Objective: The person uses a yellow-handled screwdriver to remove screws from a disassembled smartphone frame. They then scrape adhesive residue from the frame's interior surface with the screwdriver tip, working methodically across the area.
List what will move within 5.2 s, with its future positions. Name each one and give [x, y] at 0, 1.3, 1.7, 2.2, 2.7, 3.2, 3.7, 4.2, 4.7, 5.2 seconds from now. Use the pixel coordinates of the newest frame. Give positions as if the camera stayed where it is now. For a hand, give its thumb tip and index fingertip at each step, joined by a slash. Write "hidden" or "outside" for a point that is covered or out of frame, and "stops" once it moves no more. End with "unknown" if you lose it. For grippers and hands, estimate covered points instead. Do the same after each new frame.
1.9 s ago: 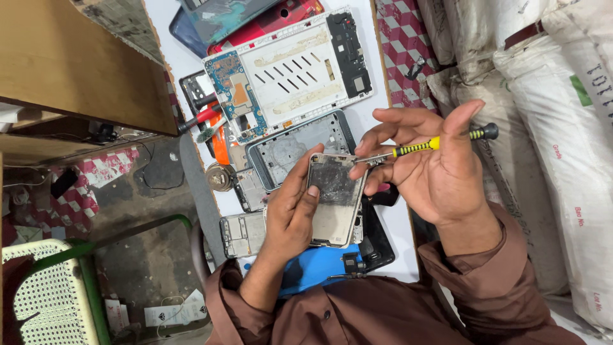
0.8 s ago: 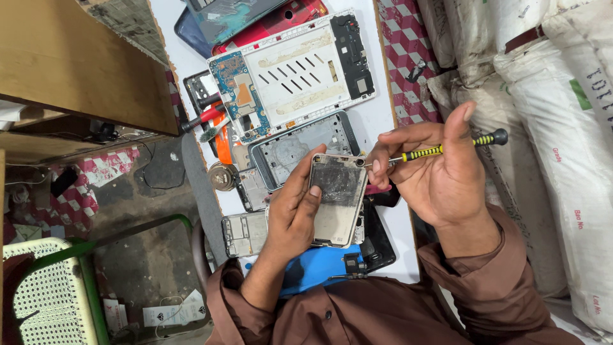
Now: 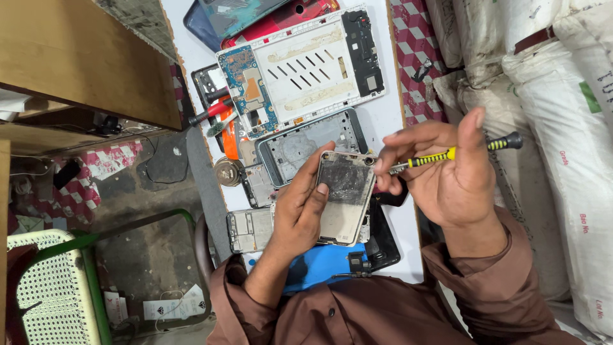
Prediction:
yellow and black screwdriver: [450, 154] [428, 172] [424, 157] [400, 166] [424, 154] [447, 130] [452, 116] [514, 107] [506, 124] [498, 138]
beige phone frame with dark adhesive patch: [344, 198] [318, 205] [312, 201] [321, 199] [327, 202] [346, 197] [350, 200] [340, 220] stops
left hand: [325, 186]/[324, 148] [327, 187]/[330, 148] [327, 184]/[333, 158] [349, 196]/[342, 182] [348, 193]/[342, 191] [360, 197]/[352, 188] [351, 204]/[344, 195] [278, 205]/[276, 196] [206, 194]/[200, 176] [180, 241]/[186, 244]
right hand: [488, 112]/[392, 149] [471, 179]/[406, 155] [450, 167]/[411, 138] [409, 174]/[388, 148] [450, 150]/[413, 143] [488, 113]/[437, 121] [488, 92]/[441, 102] [559, 104]/[517, 107] [588, 156]/[555, 155] [531, 118]/[477, 126]

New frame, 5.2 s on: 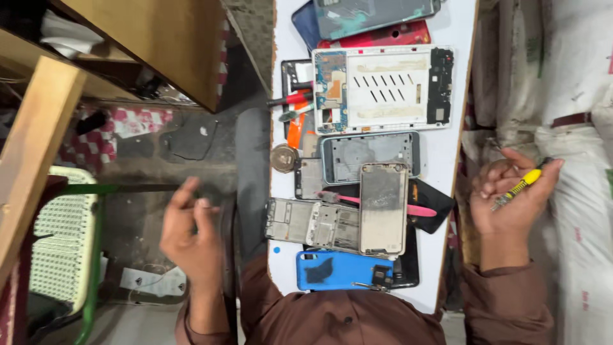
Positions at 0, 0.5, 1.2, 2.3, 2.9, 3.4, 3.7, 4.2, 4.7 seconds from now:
yellow and black screwdriver: [527, 180] [447, 194] [410, 214] [410, 200] [406, 197] [410, 195] [407, 185] stops
beige phone frame with dark adhesive patch: [383, 209] [383, 209] [374, 209] [374, 206] [371, 204] [369, 201] [371, 201] [370, 197] [370, 195]
left hand: [205, 200]/[209, 205] [385, 261]/[351, 174] [382, 262]/[353, 171] [376, 264]/[349, 169] [376, 258]/[346, 167] [370, 260]/[340, 166] [374, 259]/[341, 165] [367, 253]/[345, 164] [369, 254]/[343, 163]
right hand: [563, 169]/[509, 164] [427, 198]/[427, 181] [383, 204]/[385, 197] [384, 194]/[385, 181] [380, 190]/[381, 179] [383, 193]/[382, 180] [380, 183]/[381, 169] [381, 189]/[380, 178] [383, 187]/[382, 176]

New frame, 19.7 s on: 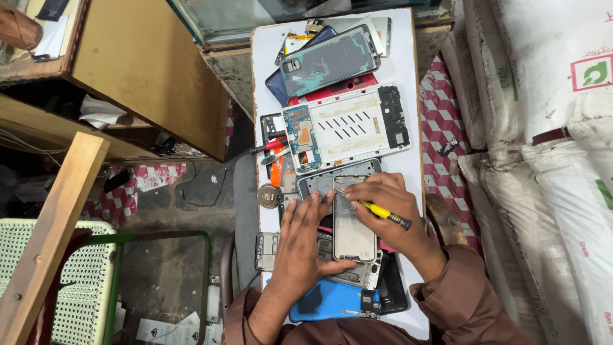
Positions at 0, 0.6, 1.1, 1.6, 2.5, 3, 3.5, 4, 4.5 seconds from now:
left hand: [354, 269]/[325, 195] [356, 264]/[322, 196] [356, 266]/[320, 196] [356, 266]/[318, 196] [356, 267]/[312, 196] [355, 266]/[315, 197] [357, 264]/[317, 197] [356, 263]/[323, 200] [355, 262]/[323, 198]

